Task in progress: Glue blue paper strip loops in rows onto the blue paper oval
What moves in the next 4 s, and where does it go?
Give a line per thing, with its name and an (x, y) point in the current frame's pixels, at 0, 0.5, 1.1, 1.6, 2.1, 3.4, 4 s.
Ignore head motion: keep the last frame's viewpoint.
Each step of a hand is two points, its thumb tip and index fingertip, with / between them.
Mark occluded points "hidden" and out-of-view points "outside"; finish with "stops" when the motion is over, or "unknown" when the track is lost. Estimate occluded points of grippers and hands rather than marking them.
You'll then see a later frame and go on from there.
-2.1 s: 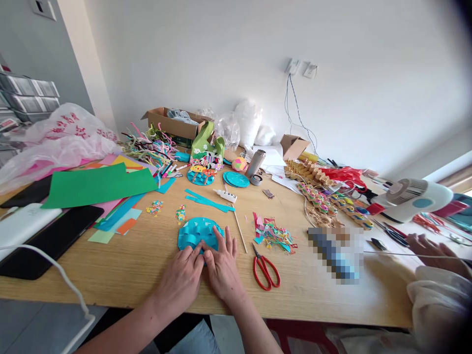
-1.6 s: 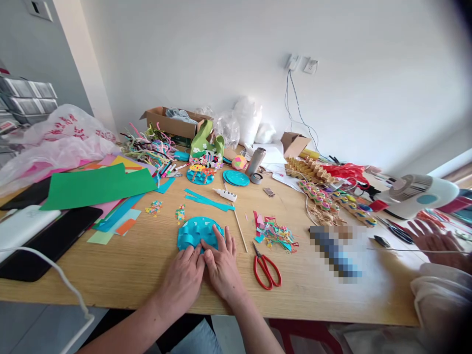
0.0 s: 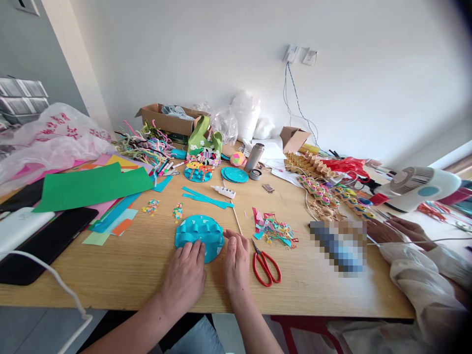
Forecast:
left hand: (197, 264)/(205, 246) (198, 265)/(205, 246) (197, 265)/(206, 241) (197, 265)/(205, 251) (189, 272)/(198, 266) (187, 273)/(196, 272) (193, 235)/(196, 225)
right hand: (234, 238)/(223, 233) (232, 237)/(222, 234) (231, 237)/(222, 235) (230, 238)/(223, 234) (196, 257)/(198, 240) (191, 261)/(198, 237) (188, 263)/(196, 239)

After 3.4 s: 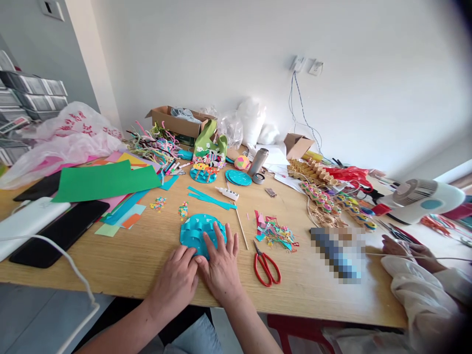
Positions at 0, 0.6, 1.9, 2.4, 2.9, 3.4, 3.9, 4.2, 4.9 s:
left hand: (191, 267)/(200, 267) (198, 233)/(201, 223) (187, 243)/(196, 246) (188, 255)/(198, 258) (188, 256)/(198, 258) (188, 257)/(198, 259) (192, 258)/(202, 258) (195, 257)/(205, 253) (197, 258)/(205, 255)
right hand: (195, 257)/(202, 235) (193, 258)/(201, 237) (188, 266)/(200, 236) (189, 262)/(200, 236) (191, 261)/(200, 236) (192, 261)/(200, 235) (211, 247)/(221, 228) (227, 242)/(221, 230) (223, 254)/(214, 235)

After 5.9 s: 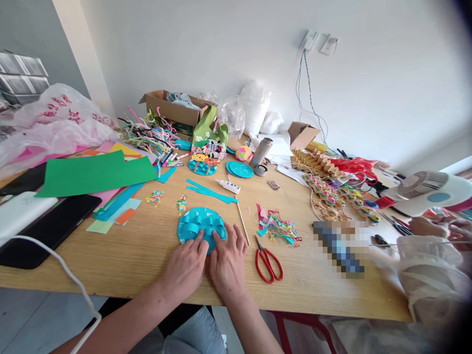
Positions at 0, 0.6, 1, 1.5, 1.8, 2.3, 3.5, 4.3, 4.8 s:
left hand: (200, 254)/(204, 252) (199, 254)/(204, 252) (198, 256)/(206, 247) (199, 255)/(209, 239) (200, 254)/(208, 241) (200, 253)/(210, 236) (201, 255)/(211, 241) stops

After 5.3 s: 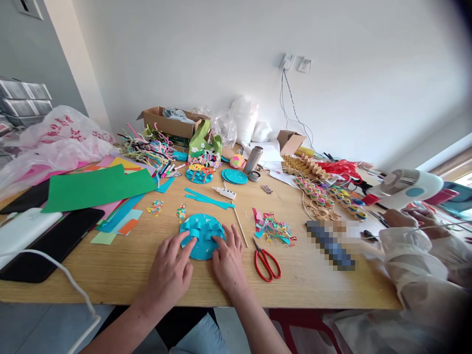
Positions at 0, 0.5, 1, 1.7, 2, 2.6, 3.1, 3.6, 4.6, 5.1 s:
left hand: (184, 257)/(198, 240) (177, 253)/(188, 233) (177, 253)/(186, 231) (182, 251)/(193, 231) (185, 253)/(193, 233) (186, 254)/(193, 235) stops
right hand: (220, 250)/(211, 239) (203, 250)/(207, 235) (189, 258)/(198, 237) unknown

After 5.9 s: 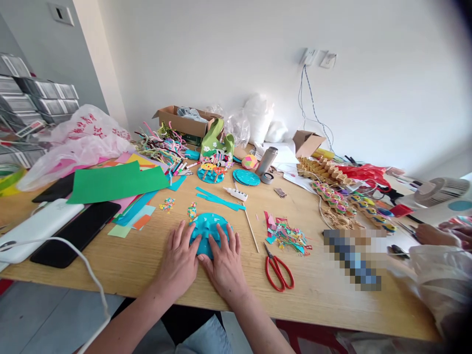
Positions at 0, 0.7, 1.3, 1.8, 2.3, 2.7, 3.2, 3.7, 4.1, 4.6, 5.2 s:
black smartphone: (77, 233) (77, 233) (77, 233) (77, 233) (77, 233) (87, 226) (89, 231) (170, 245) (182, 248) stops
left hand: (194, 251)/(201, 238) (194, 250)/(201, 237) (195, 249)/(203, 237) (191, 251)/(203, 233) (134, 234)/(125, 211) (94, 234)/(76, 214) (94, 232)/(70, 214) (166, 252)/(160, 223) (176, 258)/(172, 227) stops
right hand: (200, 256)/(207, 237) (201, 255)/(210, 233) (199, 255)/(206, 238) (227, 242)/(227, 230) (234, 239)/(233, 232) (230, 239)/(228, 234) (232, 239)/(228, 234) (186, 249)/(199, 217) (189, 241)/(197, 221) (188, 242)/(198, 221) (189, 243)/(204, 220)

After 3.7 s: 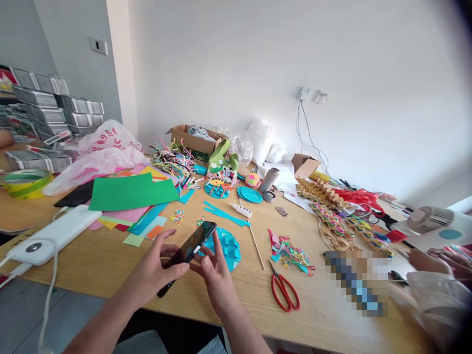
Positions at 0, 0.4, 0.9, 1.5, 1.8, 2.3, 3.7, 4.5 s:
black smartphone: (187, 255) (198, 258) (196, 260) (197, 259) (198, 259) (199, 259) (183, 245) (177, 245)
left hand: (185, 260)/(176, 233) (194, 267)/(187, 238) (193, 269)/(185, 241) (194, 268)/(186, 241) (194, 269)/(187, 242) (196, 269)/(189, 242) (180, 257)/(171, 232) (174, 258)/(165, 233)
right hand: (205, 259)/(212, 230) (206, 251)/(210, 233) (205, 253)/(211, 233) (205, 254)/(215, 233) (206, 254)/(216, 234) (207, 253)/(218, 234) (221, 249)/(206, 237) (224, 242)/(213, 233)

